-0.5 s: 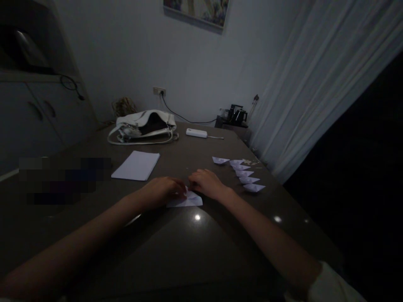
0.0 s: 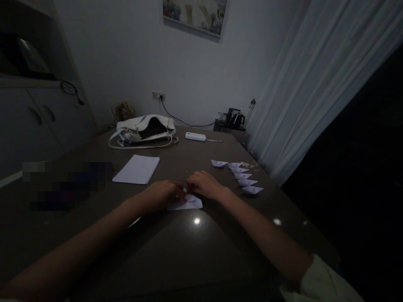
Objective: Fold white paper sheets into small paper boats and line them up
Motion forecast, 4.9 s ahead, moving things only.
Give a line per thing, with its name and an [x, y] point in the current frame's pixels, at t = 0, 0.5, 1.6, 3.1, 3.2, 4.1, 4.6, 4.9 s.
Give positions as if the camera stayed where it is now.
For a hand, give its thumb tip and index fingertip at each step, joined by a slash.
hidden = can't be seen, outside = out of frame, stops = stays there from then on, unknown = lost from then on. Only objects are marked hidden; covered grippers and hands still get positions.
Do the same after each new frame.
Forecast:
left hand: [181, 200]/[185, 203] [180, 199]/[186, 204] [181, 200]/[182, 203] [179, 199]/[184, 203] [179, 199]/[184, 203] [177, 199]/[186, 201] [183, 208]/[184, 200] [183, 209]/[183, 201]
right hand: [189, 189]/[190, 189] [191, 189]/[190, 189] [197, 201]/[200, 199] [202, 199]/[194, 194] [196, 201]/[188, 194] [207, 213]/[200, 200] [190, 212]/[186, 200] [193, 212]/[190, 201]

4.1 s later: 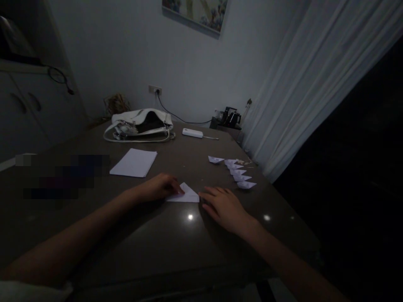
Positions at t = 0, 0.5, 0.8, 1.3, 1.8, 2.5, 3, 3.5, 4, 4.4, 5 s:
left hand: [175, 192]/[184, 194] [181, 200]/[181, 193] [181, 201]/[181, 194] [179, 196]/[181, 196] [180, 191]/[182, 195] [184, 188]/[183, 190] [184, 188]/[181, 186] [182, 188]/[181, 188] [184, 189]/[185, 190] [183, 191]/[183, 190] [182, 191]/[179, 190]
right hand: [204, 205]/[198, 194] [188, 204]/[184, 193] [190, 204]/[187, 194] [191, 203]/[188, 194] [192, 193]/[188, 192] [187, 191]/[188, 191] [186, 190]/[187, 188] [184, 191]/[189, 186] [183, 192]/[188, 186] [184, 193]/[187, 186] [198, 199]/[196, 181]

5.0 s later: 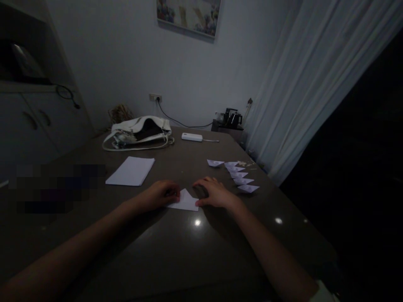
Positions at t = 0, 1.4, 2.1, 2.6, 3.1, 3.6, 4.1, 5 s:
white paper being folded: [184, 200] [183, 187] [185, 180] [186, 178] [184, 184] stops
left hand: [178, 198]/[176, 198] [185, 191]/[182, 191] [181, 183]/[178, 188] [178, 179]/[167, 189] [182, 191]/[182, 180] [182, 192]/[183, 182] [183, 195]/[184, 183] [181, 193]/[184, 181]
right hand: [196, 206]/[194, 186] [186, 191]/[191, 194] [194, 179]/[200, 187] [196, 177]/[200, 185] [192, 181]/[194, 188] [192, 183]/[192, 175] [188, 192]/[187, 186] [189, 192]/[188, 183]

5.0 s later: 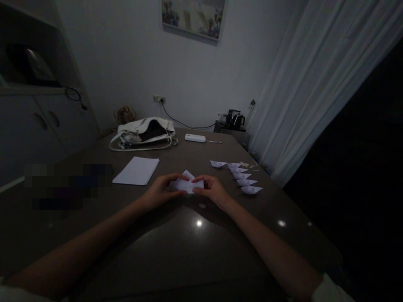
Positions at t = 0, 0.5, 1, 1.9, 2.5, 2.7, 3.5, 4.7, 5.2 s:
white paper being folded: [187, 184] [187, 182] [187, 180] [188, 181] [187, 184] [186, 184] [187, 186] [189, 186] [186, 198]
left hand: [186, 193]/[188, 181] [186, 193]/[190, 178] [185, 189]/[188, 174] [186, 187]/[187, 177] [186, 184]/[187, 179] [187, 189]/[188, 178] [186, 193]/[191, 180] [187, 186]/[186, 191] [190, 193]/[184, 204]
right hand: [193, 192]/[193, 183] [192, 193]/[190, 183] [193, 188]/[193, 179] [195, 184]/[194, 179] [191, 190]/[191, 175] [191, 189]/[193, 172] [192, 189]/[192, 182] [196, 181]/[195, 180] [191, 187]/[189, 186]

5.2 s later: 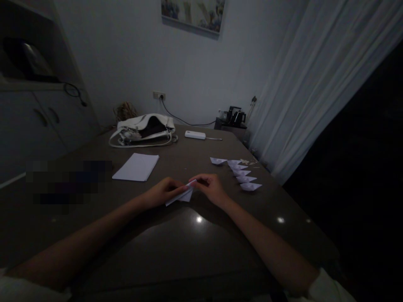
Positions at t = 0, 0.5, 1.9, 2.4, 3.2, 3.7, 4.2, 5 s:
white paper being folded: [185, 194] [185, 195] [190, 188] [193, 182] [192, 189] [189, 192] [189, 190] [192, 182]
left hand: [189, 189]/[183, 200] [188, 189]/[181, 200] [188, 187]/[184, 198] [186, 183]/[185, 189] [186, 189]/[184, 194] [187, 190]/[180, 199] [189, 190]/[183, 198] [186, 187]/[185, 191]
right hand: [190, 184]/[188, 182] [192, 181]/[189, 183] [198, 174]/[195, 177] [203, 170]/[200, 172] [189, 187]/[192, 186] [196, 176]/[187, 188] [191, 182]/[187, 185] [200, 171]/[197, 176]

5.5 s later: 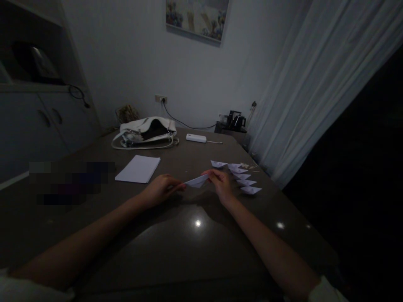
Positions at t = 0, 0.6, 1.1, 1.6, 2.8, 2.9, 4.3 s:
white paper being folded: [196, 182] [188, 194] [187, 189] [188, 184] [187, 189] [188, 189] [196, 192]
left hand: [185, 187]/[184, 191] [190, 191]/[185, 200] [189, 185]/[195, 185] [189, 185]/[191, 184] [191, 189]/[193, 184] [191, 188]/[193, 183] [191, 194]/[194, 189]
right hand: [207, 170]/[201, 176] [190, 185]/[185, 187] [197, 182]/[196, 184] [194, 182]/[198, 175] [186, 196]/[187, 190] [187, 195]/[187, 188] [191, 191]/[192, 183]

